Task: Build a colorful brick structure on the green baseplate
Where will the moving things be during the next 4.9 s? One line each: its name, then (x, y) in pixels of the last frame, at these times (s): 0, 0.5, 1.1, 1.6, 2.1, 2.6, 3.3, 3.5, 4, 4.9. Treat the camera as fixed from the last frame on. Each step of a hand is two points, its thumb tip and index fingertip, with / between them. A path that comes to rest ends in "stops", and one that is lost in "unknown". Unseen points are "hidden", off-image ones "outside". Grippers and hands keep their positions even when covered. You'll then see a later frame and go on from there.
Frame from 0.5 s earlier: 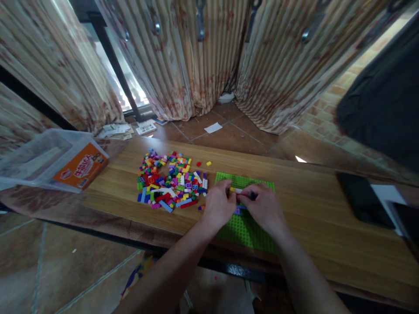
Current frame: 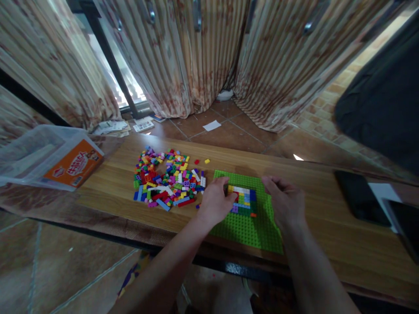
left hand: (234, 193)/(230, 180) (232, 191)/(232, 180) (164, 171)/(170, 168) (174, 192)/(181, 189) (179, 182)/(187, 179) (178, 174)/(188, 167) (157, 168)/(164, 163) (167, 176)/(177, 168) (175, 172)/(179, 168) (234, 200)/(239, 201)
right hand: (264, 178)/(264, 181) (261, 178)/(262, 181) (256, 179)/(257, 179) (256, 180)/(256, 180) (257, 179)/(256, 181) (254, 180)/(254, 182) (251, 183)/(251, 185) (248, 183)/(248, 185) (261, 179)/(259, 182) (238, 199)/(235, 199)

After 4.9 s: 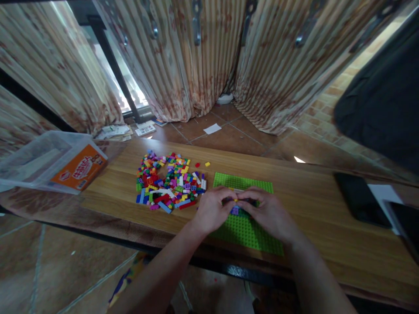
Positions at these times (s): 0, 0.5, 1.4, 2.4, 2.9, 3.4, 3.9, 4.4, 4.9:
left hand: (234, 202)/(239, 203) (232, 203)/(237, 204) (230, 201)/(234, 204) (228, 200)/(235, 201) (235, 200)/(232, 201) (233, 201)/(232, 201) (227, 193)/(230, 196) (227, 192)/(234, 193) (211, 182)/(218, 179)
right hand: (238, 201)/(235, 201) (238, 202)/(236, 206) (236, 202)/(234, 205) (238, 200)/(235, 201) (252, 186)/(248, 188) (254, 187)/(249, 189) (255, 187)/(252, 194) (257, 190)/(252, 194) (274, 177)/(269, 183)

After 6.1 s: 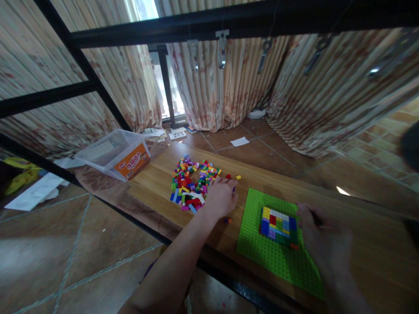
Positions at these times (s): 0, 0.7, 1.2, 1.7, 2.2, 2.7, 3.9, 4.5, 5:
long white brick: hidden (258, 200) (272, 206) (278, 211) (278, 214) (241, 213) (232, 218) hidden hidden
small purple brick: hidden (253, 192) (266, 204) (265, 202) hidden hidden hidden hidden hidden
left hand: (235, 194)/(238, 187) (256, 197)/(257, 191) (271, 206)/(271, 204) (269, 204)/(268, 201) (235, 192)/(242, 194) (228, 191)/(233, 194) (190, 164)/(192, 160) (168, 160)/(168, 156) (164, 159)/(163, 156)
right hand: (301, 208)/(295, 208) (278, 207)/(273, 202) (268, 210)/(265, 206) (277, 208)/(271, 203) (277, 210)/(270, 200) (237, 217)/(233, 208) (238, 221)/(232, 217) (220, 199)/(217, 196) (201, 189)/(200, 185)

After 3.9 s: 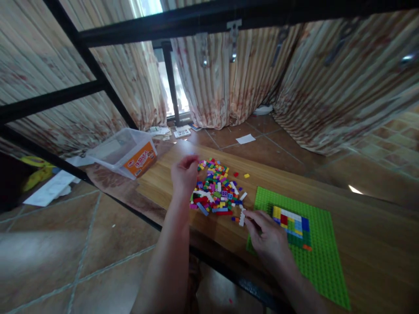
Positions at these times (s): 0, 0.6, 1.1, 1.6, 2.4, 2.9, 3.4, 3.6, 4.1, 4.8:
long red brick: hidden hidden hidden hidden (216, 181) (210, 179) (205, 183) hidden hidden hidden
left hand: (198, 162)/(200, 158) (176, 158)/(176, 154) (172, 157)/(171, 154) (167, 159)/(166, 155) (203, 172)/(205, 171) (213, 182)/(213, 183) (195, 178)/(198, 180) (195, 179)/(197, 182) (196, 178)/(198, 178) (202, 180)/(207, 181)
right hand: (248, 220)/(241, 216) (228, 197)/(224, 194) (209, 187)/(207, 184) (208, 186)/(203, 185) (220, 174)/(221, 177) (210, 181)/(213, 181) (218, 187)/(216, 184) (209, 184)/(208, 183) (211, 184)/(208, 185) (216, 189)/(214, 186)

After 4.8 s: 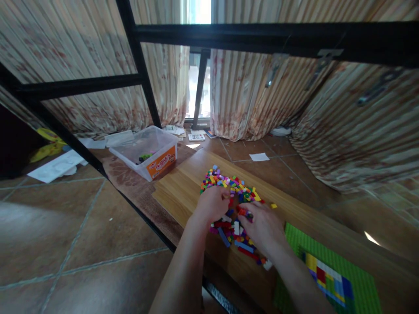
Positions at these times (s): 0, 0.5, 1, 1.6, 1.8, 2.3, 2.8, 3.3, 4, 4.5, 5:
small yellow brick: hidden hidden hidden hidden hidden hidden hidden hidden hidden (303, 247) (291, 233)
left hand: (227, 199)/(231, 202) (202, 182)/(201, 175) (206, 191)/(213, 179) (199, 187)/(203, 174) (200, 186)/(201, 173) (201, 187)/(203, 174) (202, 186)/(205, 174) (207, 182)/(206, 174) (223, 184)/(224, 182) (309, 238)/(299, 243) (293, 230)/(288, 235)
right hand: (241, 214)/(238, 209) (215, 166)/(212, 163) (209, 183)/(204, 183) (264, 180)/(258, 179) (265, 188)/(257, 185) (246, 172)/(242, 170) (239, 181)/(238, 180) (254, 193)/(253, 193) (253, 193)/(254, 191) (306, 237)/(297, 232) (294, 235)/(285, 233)

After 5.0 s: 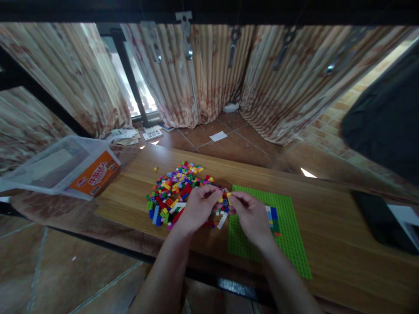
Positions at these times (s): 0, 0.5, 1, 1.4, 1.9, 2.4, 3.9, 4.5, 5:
small yellow brick: (228, 194) (219, 202) (224, 204) (229, 206) (268, 200) (263, 201) (262, 205) stops
left hand: (225, 192)/(226, 197) (202, 196)/(207, 190) (210, 199)/(214, 188) (232, 208)/(232, 196) (241, 204)/(243, 201) (236, 203)/(239, 199) (229, 205)/(234, 199) (214, 188)/(215, 183) (200, 182)/(202, 177)
right hand: (229, 195)/(226, 196) (223, 204)/(220, 201) (221, 204)/(216, 199) (232, 210)/(226, 204) (270, 203)/(266, 201) (266, 202)/(261, 202) (261, 207)/(260, 206) (284, 196)/(281, 192) (225, 215)/(219, 215)

